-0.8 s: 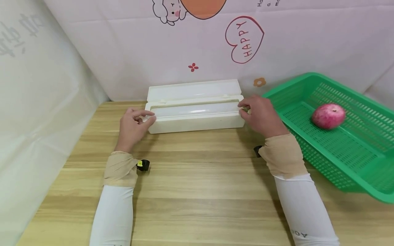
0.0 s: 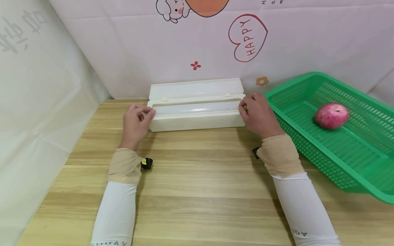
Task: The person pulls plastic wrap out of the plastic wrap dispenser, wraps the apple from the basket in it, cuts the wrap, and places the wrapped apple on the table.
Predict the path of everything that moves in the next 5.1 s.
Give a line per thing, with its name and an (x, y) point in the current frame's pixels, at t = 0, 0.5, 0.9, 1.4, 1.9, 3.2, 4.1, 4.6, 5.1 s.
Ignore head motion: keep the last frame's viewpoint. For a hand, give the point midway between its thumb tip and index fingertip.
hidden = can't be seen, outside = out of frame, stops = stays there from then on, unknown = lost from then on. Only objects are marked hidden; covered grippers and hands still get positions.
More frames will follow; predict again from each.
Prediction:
left hand: (158, 111) (158, 108) (159, 109) (159, 109) (158, 108) (156, 104) (153, 102) (151, 100) (150, 98)
right hand: (246, 108) (246, 102) (242, 99) (239, 101) (240, 100) (241, 96) (243, 93) (244, 91) (245, 89)

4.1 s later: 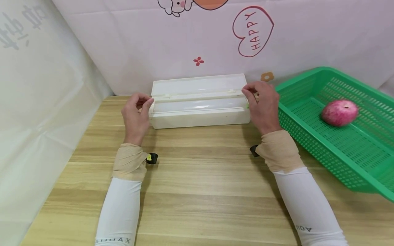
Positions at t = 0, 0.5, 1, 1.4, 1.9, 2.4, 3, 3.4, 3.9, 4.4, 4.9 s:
clear plastic wrap sheet: (198, 100) (198, 99) (198, 98) (198, 97) (197, 96) (198, 94) (198, 93) (198, 92) stops
left hand: (155, 99) (153, 97) (152, 95) (151, 94) (148, 92) (146, 90) (143, 88) (142, 86) (140, 84) (137, 84) (135, 83)
right hand: (248, 89) (249, 87) (249, 85) (251, 84) (252, 81) (253, 78) (255, 75) (257, 73) (259, 71) (262, 71) (263, 70)

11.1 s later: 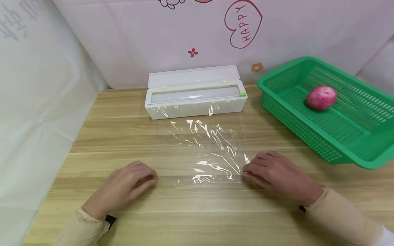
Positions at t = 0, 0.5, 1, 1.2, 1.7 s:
left hand: (160, 181) (159, 180) (156, 161) (150, 136) (150, 102)
right hand: (248, 175) (249, 176) (252, 169) (254, 166) (268, 153)

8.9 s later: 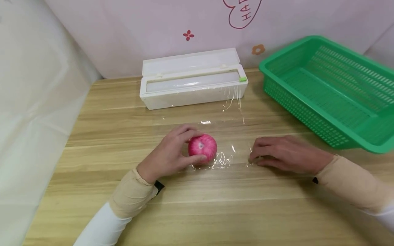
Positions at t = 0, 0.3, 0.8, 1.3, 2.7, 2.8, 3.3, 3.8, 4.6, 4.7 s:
clear plastic wrap sheet: (199, 130) (199, 130) (199, 130) (197, 128) (188, 125) (188, 126) (188, 125) (189, 125) (186, 129) (186, 129)
left hand: (209, 148) (208, 148) (209, 149) (209, 149) (208, 145) (208, 142) (204, 138) (205, 138) (172, 157) (166, 164)
right hand: (258, 165) (259, 164) (258, 166) (257, 157) (204, 138) (202, 139) (201, 141) (203, 144) (203, 145) unknown

